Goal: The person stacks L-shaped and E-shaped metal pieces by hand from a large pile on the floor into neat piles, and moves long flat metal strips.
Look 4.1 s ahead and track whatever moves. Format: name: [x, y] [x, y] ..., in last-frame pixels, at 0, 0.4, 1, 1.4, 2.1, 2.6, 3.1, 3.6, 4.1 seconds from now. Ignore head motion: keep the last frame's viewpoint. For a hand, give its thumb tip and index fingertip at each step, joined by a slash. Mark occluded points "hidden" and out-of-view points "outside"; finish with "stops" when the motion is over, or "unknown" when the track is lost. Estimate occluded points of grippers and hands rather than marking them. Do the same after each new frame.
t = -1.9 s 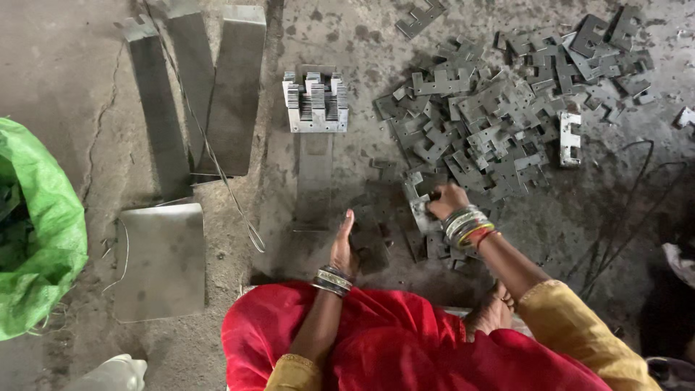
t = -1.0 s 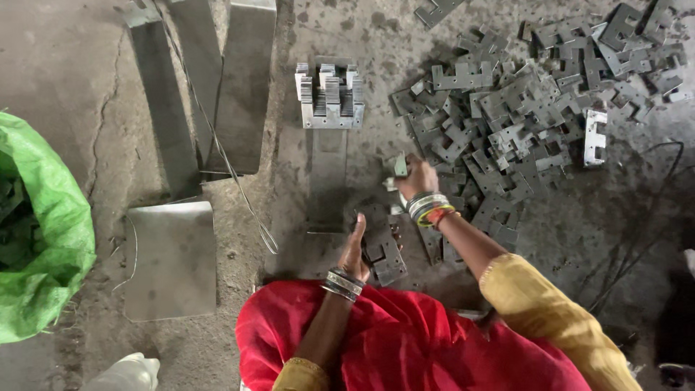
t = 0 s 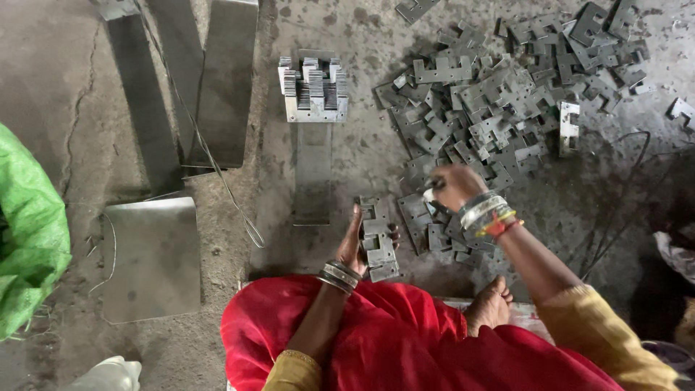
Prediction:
bunch of E-shaped metal plates: [377, 239] [388, 233] [401, 235] [391, 242] [384, 237] [390, 234] [391, 237] [389, 229] [389, 231]
left hand: [354, 206]/[386, 214] [363, 202]/[380, 207] [381, 204]/[417, 220] [366, 220]/[378, 215] [374, 220]/[382, 216] [379, 210]/[401, 225] [378, 209]/[395, 209] [372, 209]/[388, 211] [375, 208]/[394, 216]
right hand: [436, 195]/[431, 180] [482, 211]/[465, 197] [476, 207]/[465, 203] [491, 195]/[478, 178] [448, 201]/[457, 185] [471, 181]/[464, 168] [476, 224]/[458, 205] [467, 216]/[459, 195] [464, 213]/[456, 197]

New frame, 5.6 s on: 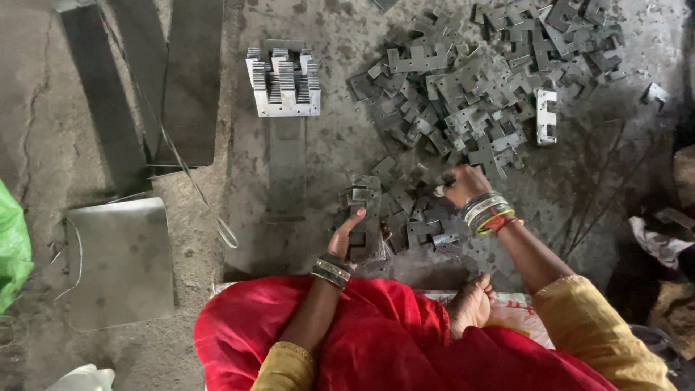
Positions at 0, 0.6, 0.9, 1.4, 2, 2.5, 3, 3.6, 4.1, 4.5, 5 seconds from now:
bunch of E-shaped metal plates: [365, 220] [372, 224] [371, 223] [373, 222] [372, 229] [371, 230] [374, 234] [371, 228] stops
left hand: [361, 211]/[378, 215] [348, 209]/[354, 200] [348, 209]/[356, 203] [355, 209]/[366, 207] [351, 201]/[374, 203] [346, 203]/[359, 201] [364, 210]/[378, 215] [363, 210]/[383, 216] [360, 210]/[387, 218] [358, 208]/[382, 216] [358, 211]/[375, 214]
right hand: [440, 189]/[441, 175] [447, 214]/[452, 186] [440, 214]/[459, 187] [440, 214]/[465, 191] [461, 228]/[445, 212] [467, 225]/[449, 215] [460, 228]/[454, 209] [454, 216]/[453, 198] [447, 242]/[437, 215] [446, 238]/[437, 213] [466, 221]/[464, 200]

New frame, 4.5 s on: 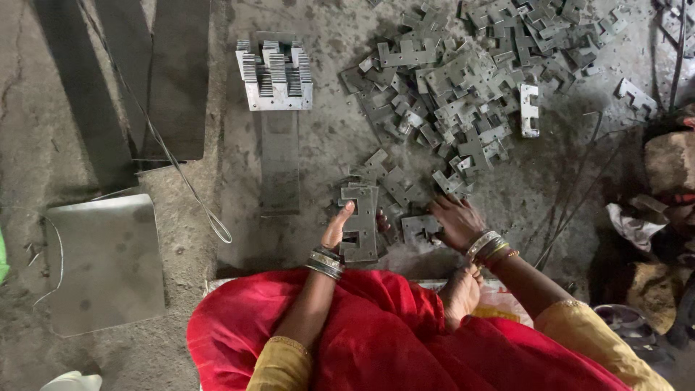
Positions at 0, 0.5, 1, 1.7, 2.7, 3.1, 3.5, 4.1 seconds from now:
bunch of E-shaped metal plates: [359, 224] [359, 222] [369, 224] [361, 224] [319, 192] [289, 196] [288, 191] [300, 181]
left hand: [349, 203]/[374, 210] [349, 206]/[366, 208] [350, 209]/[368, 209] [350, 211]/[361, 211] [308, 206]/[311, 188] [293, 183]/[268, 179] [218, 166]/[254, 149] [304, 197]/[287, 159]
right hand: [438, 231]/[429, 206] [458, 213]/[455, 192] [474, 196]/[490, 183] [452, 208]/[457, 191] [333, 213]/[339, 153] [326, 199]/[325, 160] [308, 205]/[314, 154] [321, 195]/[318, 148]

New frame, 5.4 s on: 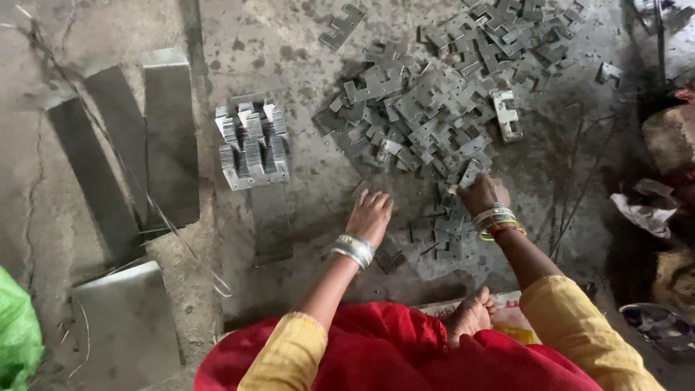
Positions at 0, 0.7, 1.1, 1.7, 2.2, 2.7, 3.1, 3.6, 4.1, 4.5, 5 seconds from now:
bunch of E-shaped metal plates: hidden [378, 181] [387, 219] [376, 233] [375, 237] [370, 237] [361, 246] [337, 238] [316, 255] [311, 253] [328, 251]
left hand: [385, 212]/[390, 201] [385, 191]/[379, 182] [399, 222]/[377, 206] [354, 218]/[369, 216] [349, 220]/[380, 218] [344, 223]/[370, 221] [339, 226]/[358, 232] [300, 230]/[317, 221] [276, 248]/[302, 240] [273, 244]/[313, 233] [296, 236]/[323, 235]
right hand: [456, 189]/[475, 190] [479, 200]/[475, 191] [453, 203]/[482, 189] [446, 206]/[463, 191] [440, 217]/[443, 208] [437, 217]/[433, 195] [437, 216]/[468, 201] [403, 238]/[400, 217] [375, 245]/[381, 232] [390, 228]/[396, 220] [512, 213]/[520, 207]

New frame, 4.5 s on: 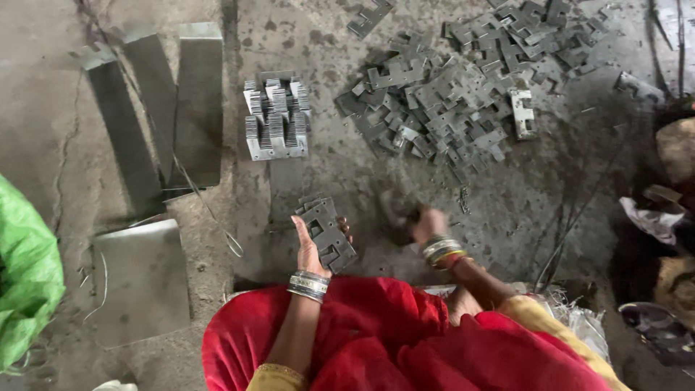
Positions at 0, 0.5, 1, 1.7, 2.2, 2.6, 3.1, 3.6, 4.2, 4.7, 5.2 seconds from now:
bunch of E-shaped metal plates: [327, 232] [342, 233] [374, 246] [388, 232] [400, 233] [313, 173] [304, 169] [300, 160] stops
V-shaped bent metal rod: [576, 204] [576, 204] [576, 204] [576, 204] [576, 204] [576, 204] [654, 131] [648, 75] [639, 23] [517, 56] outside
left hand: [291, 219]/[330, 213] [313, 215]/[339, 218] [380, 241]/[381, 229] [386, 238]/[374, 209] [377, 237]/[382, 220] [310, 186]/[301, 172] [307, 184]/[290, 162] [302, 183]/[283, 168] [300, 195]/[285, 179] [307, 189]/[290, 175] [309, 184]/[288, 169]
right hand: [404, 219]/[410, 211] [527, 215]/[536, 209] [398, 223]/[380, 198] [403, 249]/[406, 217] [408, 247]/[414, 210] [559, 230]/[600, 223] [578, 199]/[587, 200] [581, 135]/[590, 131] [570, 78]/[572, 85] [472, 155]/[480, 146] [492, 75]/[500, 67]

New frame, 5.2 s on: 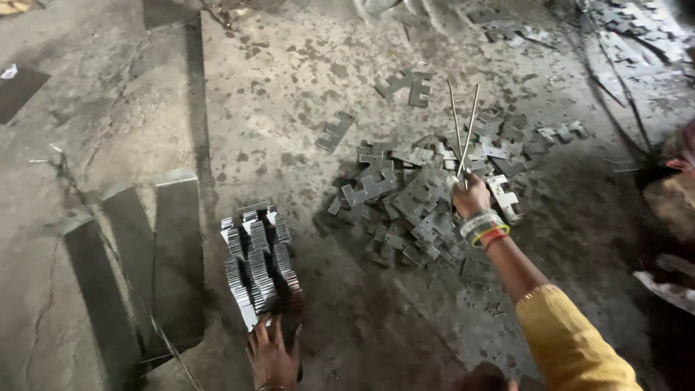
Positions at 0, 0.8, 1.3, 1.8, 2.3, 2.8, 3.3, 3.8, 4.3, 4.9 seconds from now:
V-shaped bent metal rod: [464, 133] [374, 149] [411, 235] [409, 258] [480, 266] [604, 184] [517, 224] [556, 195] [502, 204] [451, 185]
dark grey E-shaped metal plate: [336, 130] [326, 162] hidden hidden hidden hidden hidden hidden hidden hidden
heap of grey metal plates: [426, 195] [423, 197] [417, 202] [427, 205] [437, 201] [434, 198] [433, 209] [428, 213] stops
right hand: [456, 184]/[462, 175] [406, 195]/[400, 184] [474, 281]/[470, 259] [491, 294]/[493, 292] [574, 296]/[566, 280] [581, 213]/[593, 213] [509, 296]/[522, 271] [540, 239]/[561, 225] [518, 256]/[529, 235] [468, 229]/[471, 229]

